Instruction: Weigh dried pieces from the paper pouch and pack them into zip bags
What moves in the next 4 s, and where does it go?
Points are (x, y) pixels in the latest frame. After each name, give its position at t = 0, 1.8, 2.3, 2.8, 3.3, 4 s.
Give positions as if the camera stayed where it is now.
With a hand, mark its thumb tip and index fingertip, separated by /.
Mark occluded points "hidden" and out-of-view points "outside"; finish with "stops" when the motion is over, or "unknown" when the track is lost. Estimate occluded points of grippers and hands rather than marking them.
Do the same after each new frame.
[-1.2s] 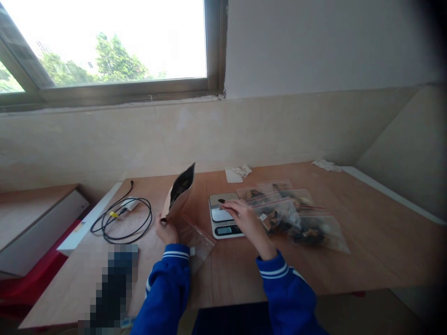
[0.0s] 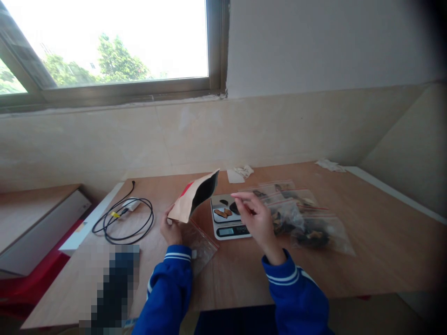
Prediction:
brown paper pouch with red label: (192, 198) (197, 211) (192, 203) (199, 200) (187, 192) (188, 192)
handful of dried pieces: hidden hidden hidden (232, 172) (225, 198) (225, 201)

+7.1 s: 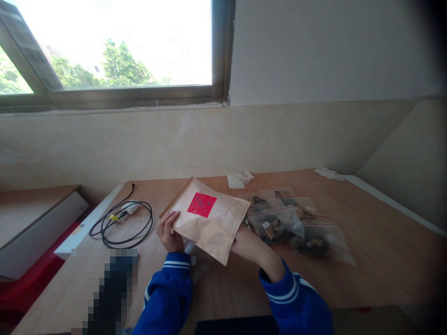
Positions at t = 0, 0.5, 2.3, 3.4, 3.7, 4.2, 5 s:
brown paper pouch with red label: (207, 217) (219, 226) (202, 217) (199, 211) (189, 197) stops
left hand: (176, 221)/(177, 213) (183, 226)/(186, 216) (180, 217)/(177, 209) (173, 222)/(171, 211) stops
right hand: (218, 238)/(208, 219) (218, 224)/(214, 221) (214, 226)/(199, 222) (238, 208)/(237, 205) (247, 202)/(248, 198) (239, 200)/(239, 198) (253, 199)/(253, 198)

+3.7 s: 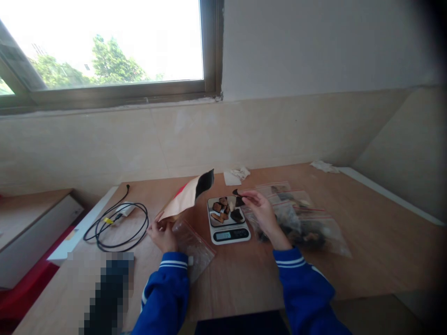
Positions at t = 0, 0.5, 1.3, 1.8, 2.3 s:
right hand: (243, 200)/(244, 195) (236, 198)/(236, 196) (249, 197)/(249, 195) (234, 214)/(232, 215) (230, 228)/(222, 235)

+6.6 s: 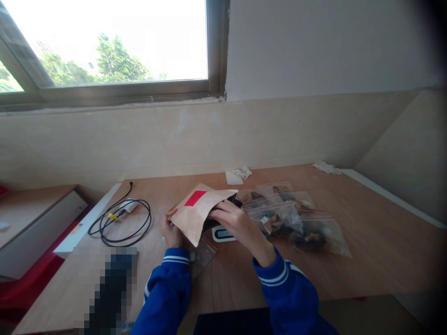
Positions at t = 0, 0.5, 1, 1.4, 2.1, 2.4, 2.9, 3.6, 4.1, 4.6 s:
brown paper pouch with red label: hidden (198, 209) (183, 189) (187, 191) (188, 191) (189, 192) (187, 190) (181, 189) (184, 191) (194, 197)
small brown dried piece: hidden hidden hidden hidden (237, 197) (237, 209) (234, 216) (257, 234) (257, 214) (199, 181)
right hand: (214, 217)/(201, 218) (221, 208)/(209, 213) (241, 192)/(236, 191) (234, 197)/(230, 198) (246, 207)/(239, 194) (239, 212)/(241, 203) (235, 217)/(235, 213) (259, 237)/(261, 233) (261, 214)/(262, 211) (198, 181)/(200, 178)

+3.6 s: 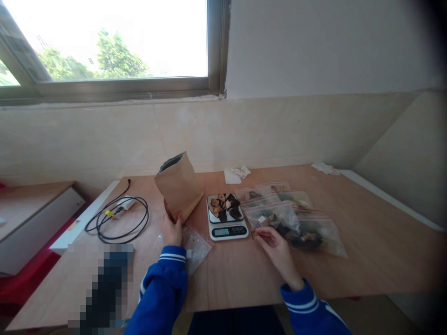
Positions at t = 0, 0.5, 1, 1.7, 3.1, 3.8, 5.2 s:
brown paper pouch with red label: (179, 187) (183, 189) (189, 196) (176, 190) (189, 184) stops
clear zip bag: (193, 248) (193, 248) (193, 248) (193, 248) (193, 248) (192, 250) (208, 240)
small brown dried piece: (254, 234) (254, 213) (196, 180) hidden hidden hidden hidden
left hand: (181, 213)/(173, 208) (182, 213)/(170, 204) (183, 219)/(180, 215) (180, 215)/(171, 209) (177, 199)/(175, 195) (192, 235)/(187, 232) (190, 231)/(191, 222)
right hand: (256, 236)/(258, 232) (258, 213)/(260, 210) (195, 179)/(197, 176) (244, 229)/(239, 227) (268, 249)/(261, 247) (258, 249)/(251, 248) (223, 221)/(225, 228)

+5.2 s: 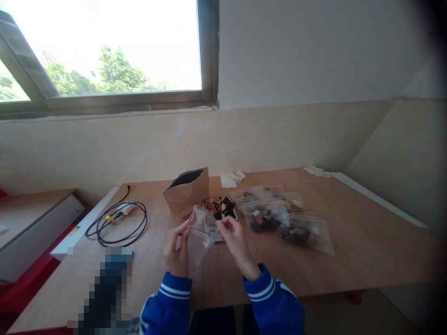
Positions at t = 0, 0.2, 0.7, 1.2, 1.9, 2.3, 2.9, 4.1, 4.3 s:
clear zip bag: (200, 234) (199, 237) (195, 220) (193, 221) (193, 223) (192, 223) (194, 229) (193, 225) (193, 224)
large dark dried slice: (230, 215) (230, 215) (230, 215) (230, 215) (231, 210) (234, 207) (197, 236) stops
left hand: (187, 232)/(188, 223) (181, 229)/(182, 223) (184, 218)/(181, 210) (182, 219)/(179, 211) stops
right hand: (217, 221)/(220, 229) (224, 217)/(223, 224) (237, 209)/(234, 199) (228, 214)/(227, 202) (231, 210)/(228, 206) (231, 205)/(229, 205) (198, 209)/(193, 203) (221, 205)/(218, 194) (218, 207)/(215, 197)

